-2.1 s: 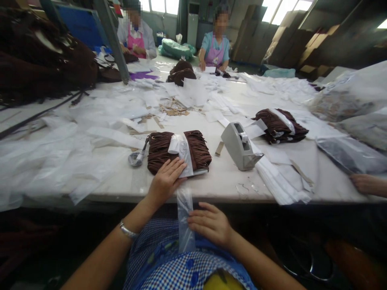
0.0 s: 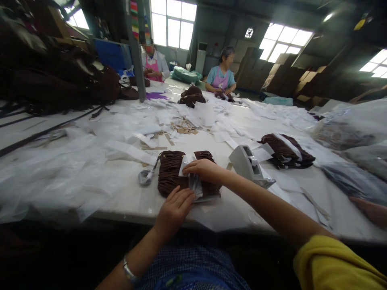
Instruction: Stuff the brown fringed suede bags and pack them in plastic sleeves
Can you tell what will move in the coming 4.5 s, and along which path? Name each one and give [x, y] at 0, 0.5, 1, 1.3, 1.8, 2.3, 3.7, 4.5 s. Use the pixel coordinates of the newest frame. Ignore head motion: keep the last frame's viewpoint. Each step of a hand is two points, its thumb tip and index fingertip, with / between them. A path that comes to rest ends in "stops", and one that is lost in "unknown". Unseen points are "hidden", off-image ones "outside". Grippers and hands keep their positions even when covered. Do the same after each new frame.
white wrapping strip: [193, 179] [194, 182] [191, 183] [191, 183] [191, 184] [194, 189] [199, 221] [196, 186]
left hand: [193, 204]/[197, 195] [191, 203]/[196, 197] [192, 203]/[195, 197] [192, 203]/[195, 197] [191, 206]/[197, 198] [189, 210]/[198, 201] [190, 210]/[198, 203] [190, 203]/[191, 186]
right hand: [194, 171]/[183, 176] [189, 181]/[187, 180] [185, 178]/[184, 178] [185, 177]/[185, 177] [200, 176]/[190, 172] [198, 197]/[190, 189] [203, 248]/[196, 245] [197, 175]/[195, 175]

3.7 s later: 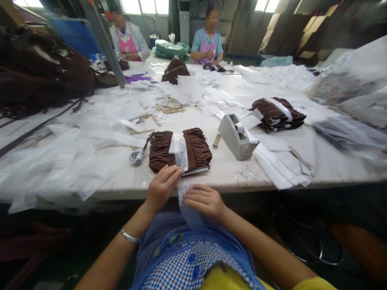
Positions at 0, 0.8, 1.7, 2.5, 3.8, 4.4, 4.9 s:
white wrapping strip: [186, 185] [182, 158] [182, 152] [181, 153] [181, 155] stops
piece of clear tape: hidden hidden hidden hidden [253, 154] [178, 136] [177, 135]
left hand: [178, 178]/[184, 171] [176, 172]/[173, 156] [182, 162]/[187, 148] [181, 163]/[182, 145] [181, 163]/[181, 146] [180, 164]/[182, 146] [180, 165]/[181, 146]
right hand: [191, 204]/[184, 203] [181, 148]/[181, 149] [181, 142]/[185, 147] [225, 124]/[224, 123] [251, 152]/[251, 157] [180, 136]/[181, 136] [178, 135]/[180, 131]

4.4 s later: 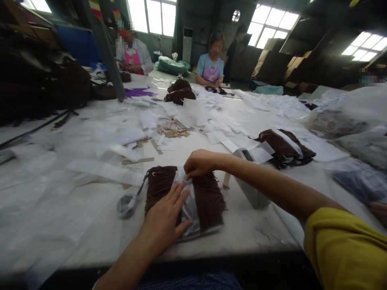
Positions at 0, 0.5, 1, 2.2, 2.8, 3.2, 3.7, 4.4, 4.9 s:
brown fringed suede bag, folded flat: [185, 201] [185, 201] [185, 201] [185, 201] [186, 224] [186, 227] [186, 231] stops
white wrapping strip: [187, 201] [187, 200] [188, 200] [188, 200] [181, 225] [182, 227] [182, 233] stops
piece of clear tape: [185, 177] [181, 170] hidden hidden hidden hidden hidden hidden hidden
left hand: [186, 219]/[189, 191] [186, 220]/[188, 190] [189, 231]/[196, 215] [176, 272]/[177, 250] outside/[156, 282] [170, 200]/[178, 199] [158, 184]/[170, 179] [169, 201]/[175, 193] [138, 200]/[146, 205]
right hand: [188, 179]/[188, 177] [183, 171]/[185, 164] [195, 177]/[187, 169] [206, 211]/[200, 199] [200, 195]/[198, 185] stops

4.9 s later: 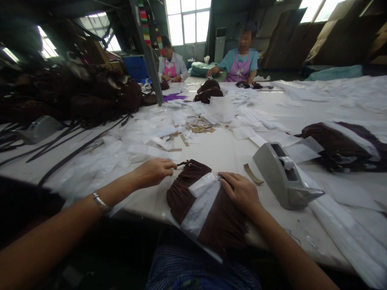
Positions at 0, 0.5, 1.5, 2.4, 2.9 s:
white wrapping strip: [201, 209] [202, 205] [202, 200] stops
left hand: [168, 174]/[173, 179] [157, 179]/[163, 183] [188, 214]/[200, 204] stops
right hand: [222, 181]/[219, 174] [223, 178]/[219, 174] [255, 235]/[261, 230] [245, 210]/[240, 200] [239, 271]/[239, 258]

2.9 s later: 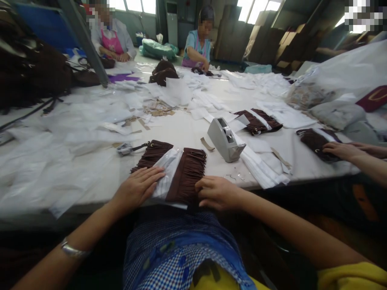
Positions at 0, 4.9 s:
brown fringed suede bag, folded flat: [171, 172] [262, 115]
brown fringed suede drawstring bag: [163, 76] outside
left hand: [156, 185]/[166, 174] outside/[26, 78]
right hand: [198, 206]/[199, 200] outside

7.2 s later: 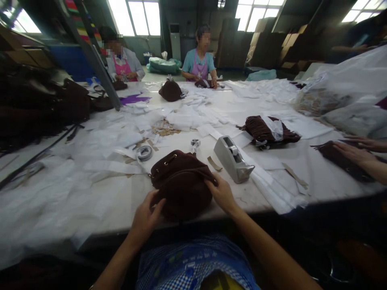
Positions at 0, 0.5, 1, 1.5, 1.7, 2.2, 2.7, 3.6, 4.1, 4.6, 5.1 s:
brown fringed suede drawstring bag: [183, 185] [163, 176] [174, 171] [182, 175] [184, 179] [186, 177] [184, 184] [184, 184] [183, 184] [183, 181] [185, 184]
left hand: [167, 201]/[164, 192] [196, 216]/[200, 215] [161, 185]/[150, 176] [166, 183]/[158, 173] [175, 190]/[171, 179] [175, 183]/[169, 177] [166, 199]/[163, 195] [167, 203]/[165, 193] [161, 207]/[158, 199] [163, 199]/[161, 195] [158, 204]/[164, 192]
right hand: [206, 176]/[204, 176] [183, 169]/[181, 152] [193, 173]/[197, 159] [206, 181]/[203, 170] [203, 181]/[201, 172] [212, 177]/[212, 173] [210, 194]/[211, 193] [209, 191]/[209, 190] [209, 191]/[212, 190] [209, 188]/[208, 183] [208, 187]/[207, 181]

